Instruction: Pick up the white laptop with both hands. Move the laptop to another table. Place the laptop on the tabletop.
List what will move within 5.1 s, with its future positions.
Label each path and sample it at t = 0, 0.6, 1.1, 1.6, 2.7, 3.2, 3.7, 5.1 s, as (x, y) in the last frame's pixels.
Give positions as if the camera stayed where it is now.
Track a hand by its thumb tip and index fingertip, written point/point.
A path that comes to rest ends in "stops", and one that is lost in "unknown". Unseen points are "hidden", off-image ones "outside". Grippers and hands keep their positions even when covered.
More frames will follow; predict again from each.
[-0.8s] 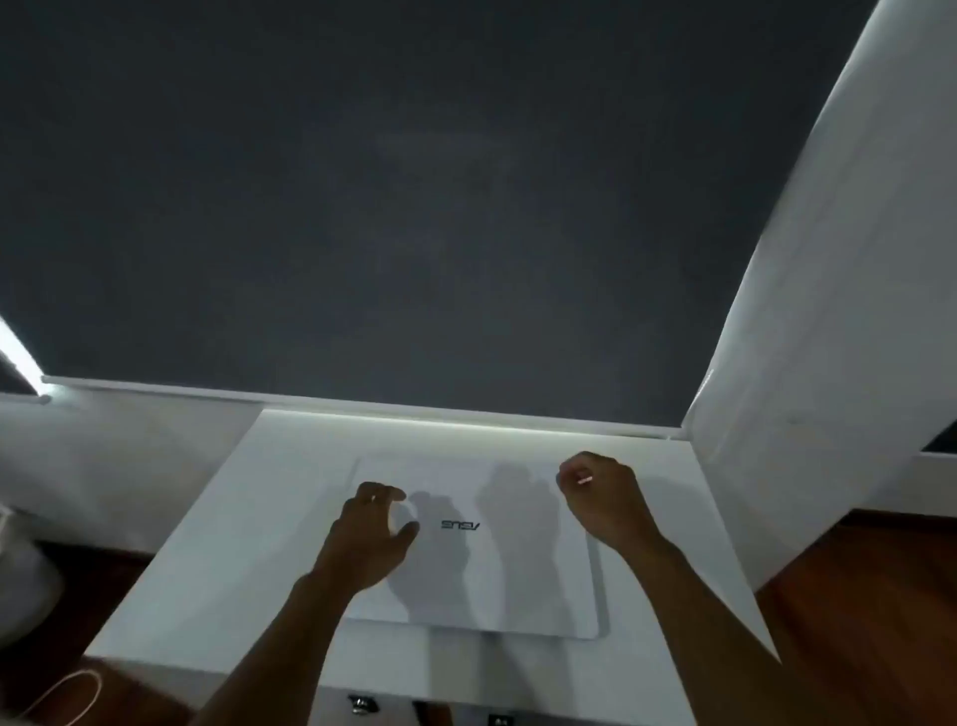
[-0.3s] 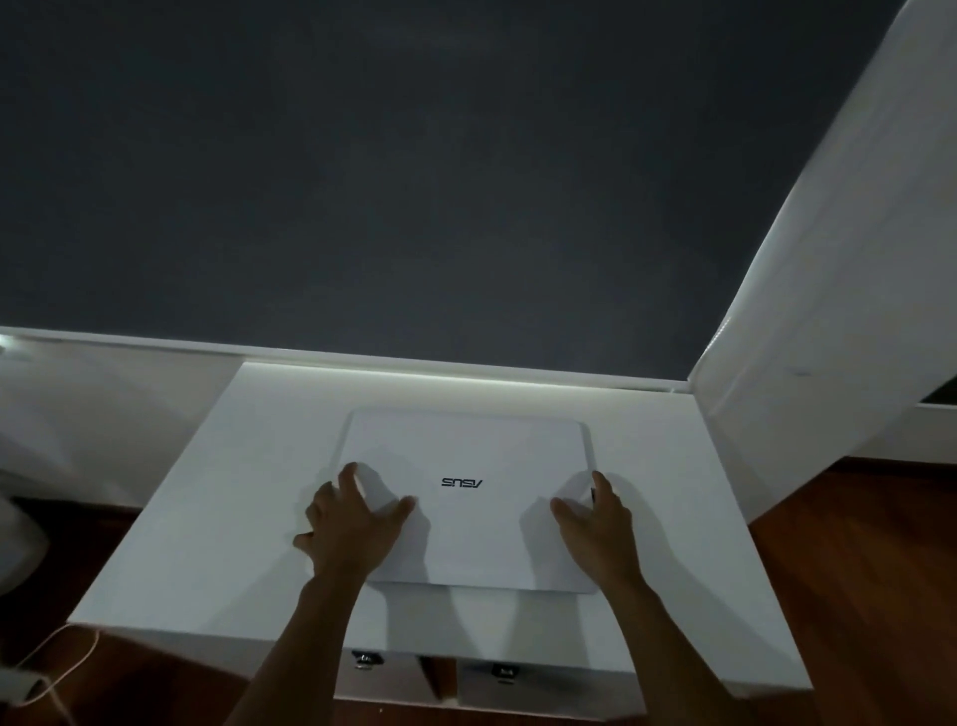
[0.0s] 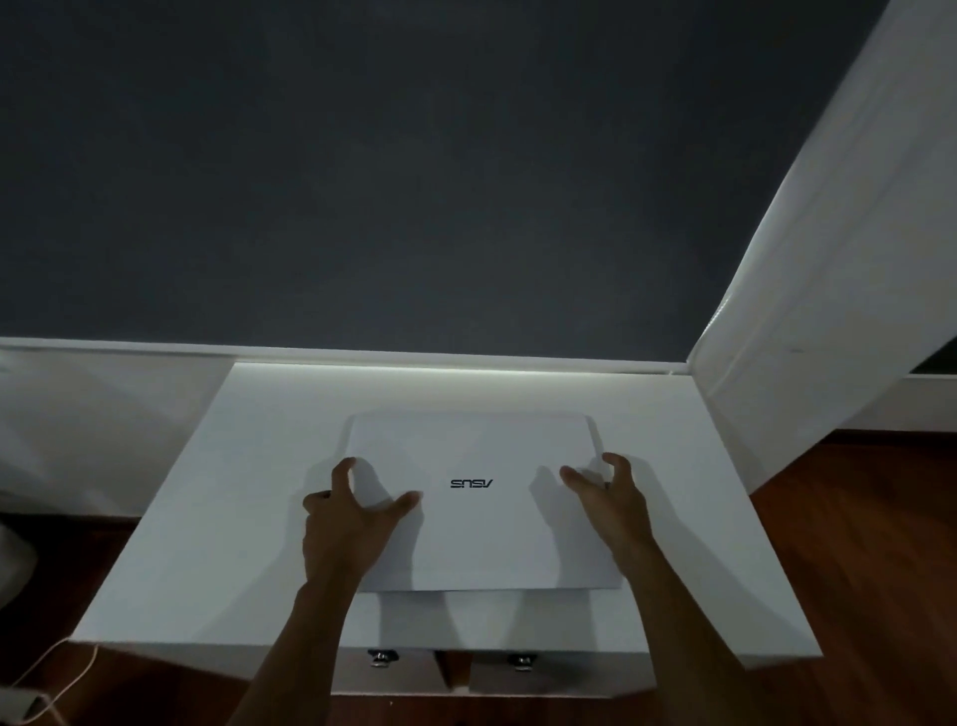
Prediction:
white ASUS laptop: (476, 497) (704, 622) outside outside outside outside outside outside
left hand: (420, 493)/(350, 458) (630, 562)/(587, 482) outside outside outside outside outside outside
right hand: (563, 470)/(600, 456) (845, 698)/(893, 662) outside unknown

